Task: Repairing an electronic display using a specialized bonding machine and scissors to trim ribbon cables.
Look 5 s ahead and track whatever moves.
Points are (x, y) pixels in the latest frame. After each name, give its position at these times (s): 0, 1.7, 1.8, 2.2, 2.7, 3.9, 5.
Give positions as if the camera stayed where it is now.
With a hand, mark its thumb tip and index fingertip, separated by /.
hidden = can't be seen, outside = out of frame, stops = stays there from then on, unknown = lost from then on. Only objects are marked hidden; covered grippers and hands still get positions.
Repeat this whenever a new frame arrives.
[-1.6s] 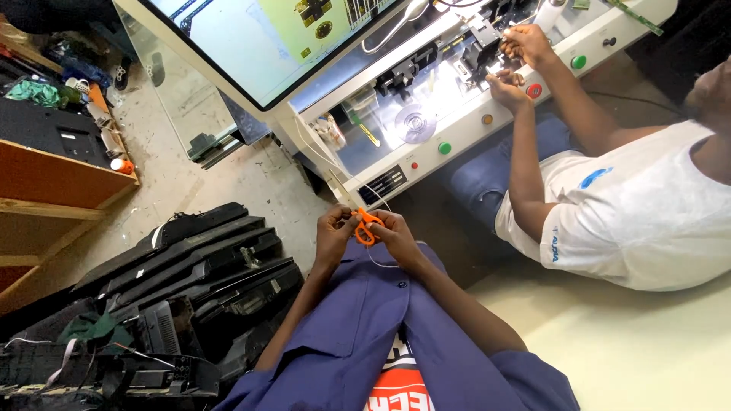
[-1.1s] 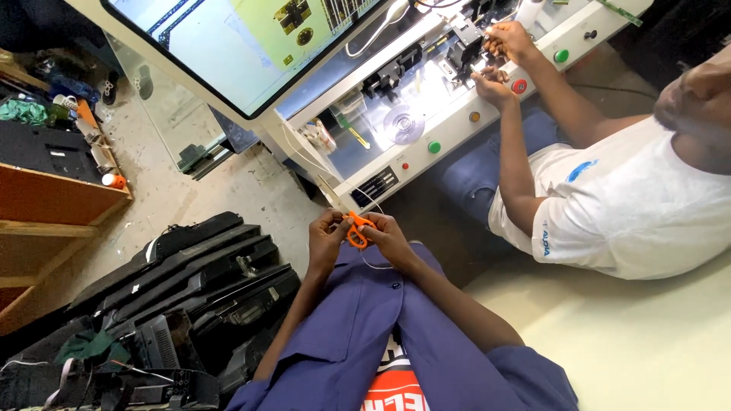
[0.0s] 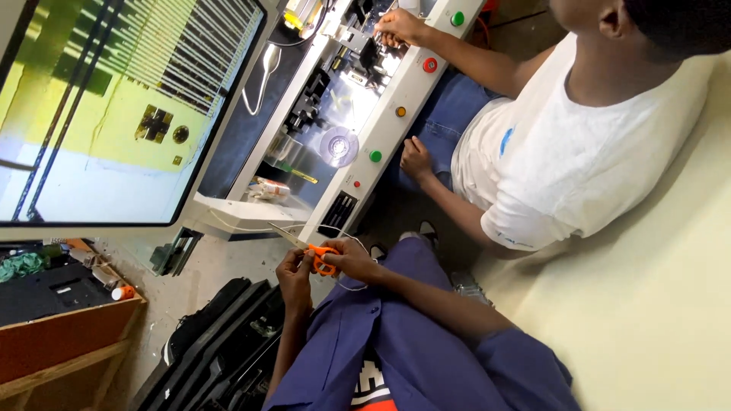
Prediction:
orange-handled scissors: (313, 251) (307, 216) (309, 216) (320, 208) (327, 205) (319, 212) (318, 212)
left hand: (312, 248)/(314, 251) (309, 216)/(311, 222) (311, 215)/(313, 221) (320, 207)/(322, 212) (331, 202)/(331, 205) (322, 212)/(320, 216) (322, 212)/(321, 217)

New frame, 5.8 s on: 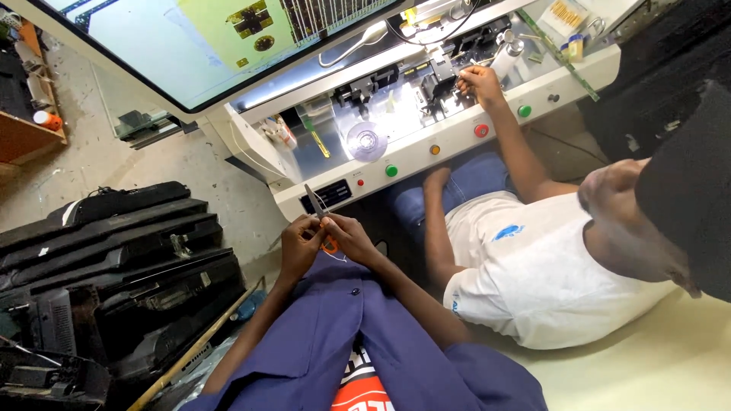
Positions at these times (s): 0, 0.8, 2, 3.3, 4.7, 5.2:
right hand: (323, 216)/(320, 231) (325, 216)/(321, 231) (326, 218)/(321, 230) (321, 219)/(319, 234) (321, 219)/(320, 234) (324, 177)/(326, 170)

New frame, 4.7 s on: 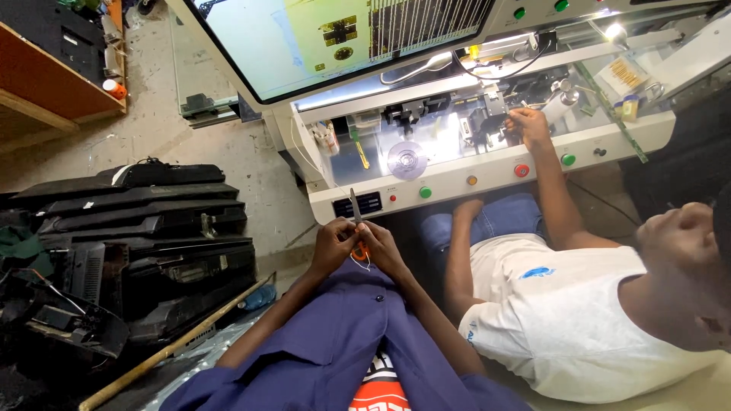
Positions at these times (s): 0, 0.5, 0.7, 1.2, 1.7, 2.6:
right hand: (359, 224)/(354, 238) (371, 185)/(371, 179) (370, 116)/(383, 84) (373, 81)/(359, 92) (369, 93)/(355, 102) (374, 92)/(360, 103)

